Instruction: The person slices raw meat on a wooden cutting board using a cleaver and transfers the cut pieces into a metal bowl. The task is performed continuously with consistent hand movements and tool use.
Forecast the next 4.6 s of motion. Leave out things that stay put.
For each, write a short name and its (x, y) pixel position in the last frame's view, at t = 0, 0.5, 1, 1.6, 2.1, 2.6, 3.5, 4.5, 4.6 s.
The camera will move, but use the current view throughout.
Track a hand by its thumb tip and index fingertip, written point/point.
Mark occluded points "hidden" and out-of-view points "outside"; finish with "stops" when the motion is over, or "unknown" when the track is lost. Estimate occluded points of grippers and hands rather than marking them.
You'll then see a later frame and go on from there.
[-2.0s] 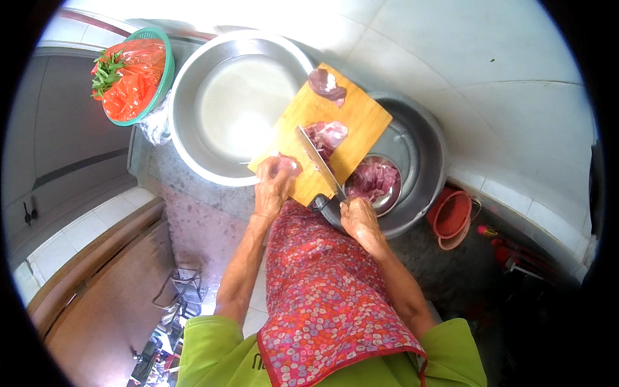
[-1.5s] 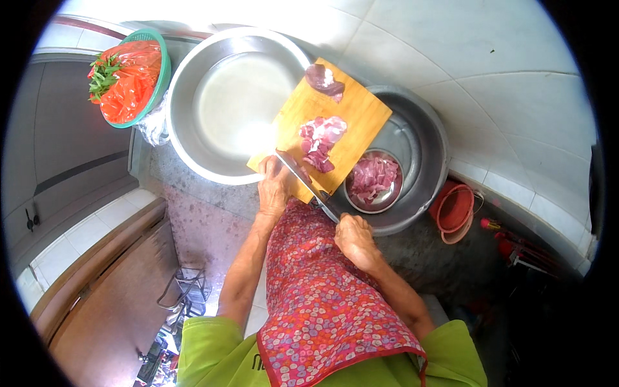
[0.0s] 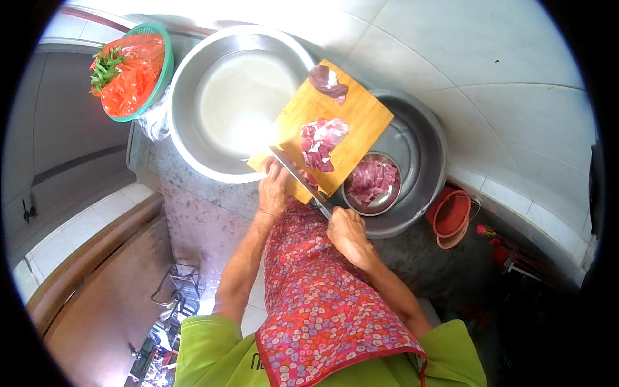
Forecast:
steel cleaver with black handle: (295, 172) (288, 162) (264, 139) (290, 171) (290, 170) (285, 160) (291, 172) (285, 164) (295, 172)
left hand: (287, 178)/(291, 163) (288, 175)/(291, 163) (289, 175)/(291, 163) (285, 174)/(283, 158) (285, 172)/(285, 160) (290, 171)/(288, 160) (279, 170)/(280, 157) stops
right hand: (332, 220)/(334, 218) (316, 206)/(319, 201) (303, 183)/(305, 186) (335, 209)/(337, 212) (332, 210)/(331, 210) (324, 199)/(324, 197) (338, 213)/(339, 214) (315, 198)/(316, 196) (334, 214)/(336, 211)

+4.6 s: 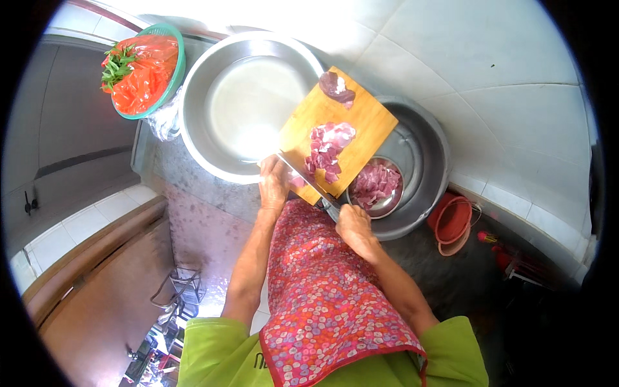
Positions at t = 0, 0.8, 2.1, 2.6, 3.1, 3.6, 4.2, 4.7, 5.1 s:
steel cleaver with black handle: (303, 174) (305, 178) (304, 174) (289, 154) (307, 170) (295, 165) (313, 157) (302, 170) (300, 169)
pink chunk of raw meat: (292, 176) (286, 168) stops
left hand: (286, 170)/(287, 159) (298, 184)/(302, 171) (302, 182)/(305, 172) (301, 178)/(303, 169) (303, 177)/(304, 168) stops
right hand: (340, 217)/(341, 213) (347, 230)/(350, 230) (336, 229)/(339, 227) (319, 202)/(322, 202) (346, 213)/(347, 216) (329, 209)/(330, 207) (343, 201)/(344, 203) (334, 212)/(335, 212) (328, 217)/(330, 213)

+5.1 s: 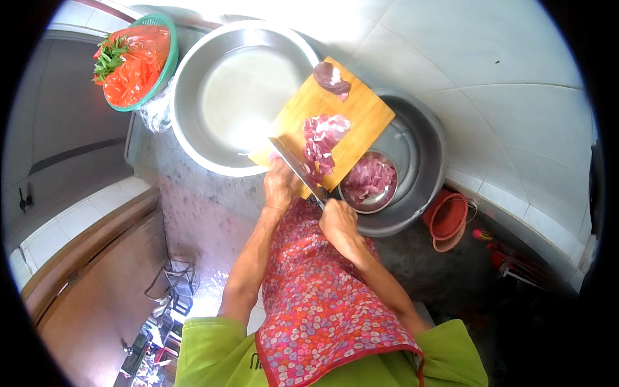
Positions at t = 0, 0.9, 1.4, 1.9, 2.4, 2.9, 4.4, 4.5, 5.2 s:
steel cleaver with black handle: (292, 162) (288, 161) (289, 160) (274, 150) (304, 144) (312, 153) (301, 161) (298, 160) (310, 137)
left hand: (298, 172)/(297, 163) (289, 163)/(287, 150) (285, 167)/(289, 156) (287, 168)/(289, 152) (286, 166)/(288, 155) (297, 175)/(299, 167) (294, 167)/(296, 162) stops
right hand: (321, 212)/(323, 207) (335, 201)/(336, 202) (328, 196)/(329, 197) (316, 189)/(316, 187) (332, 196)/(335, 198) (344, 192)/(348, 195) (334, 211)/(336, 212) (333, 212)/(335, 214) (331, 183)/(334, 184)

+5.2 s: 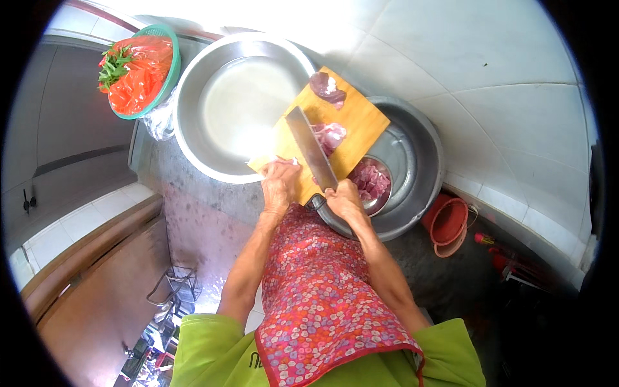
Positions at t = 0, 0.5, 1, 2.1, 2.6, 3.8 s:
steel cleaver with black handle: (309, 145) (297, 166) (285, 143) (298, 173) (298, 172) (283, 169)
right hand: (329, 189)/(332, 190) (322, 213)/(325, 215) (312, 190)/(314, 191) (339, 214)/(341, 216) (328, 218)/(330, 218) (317, 210)/(319, 208)

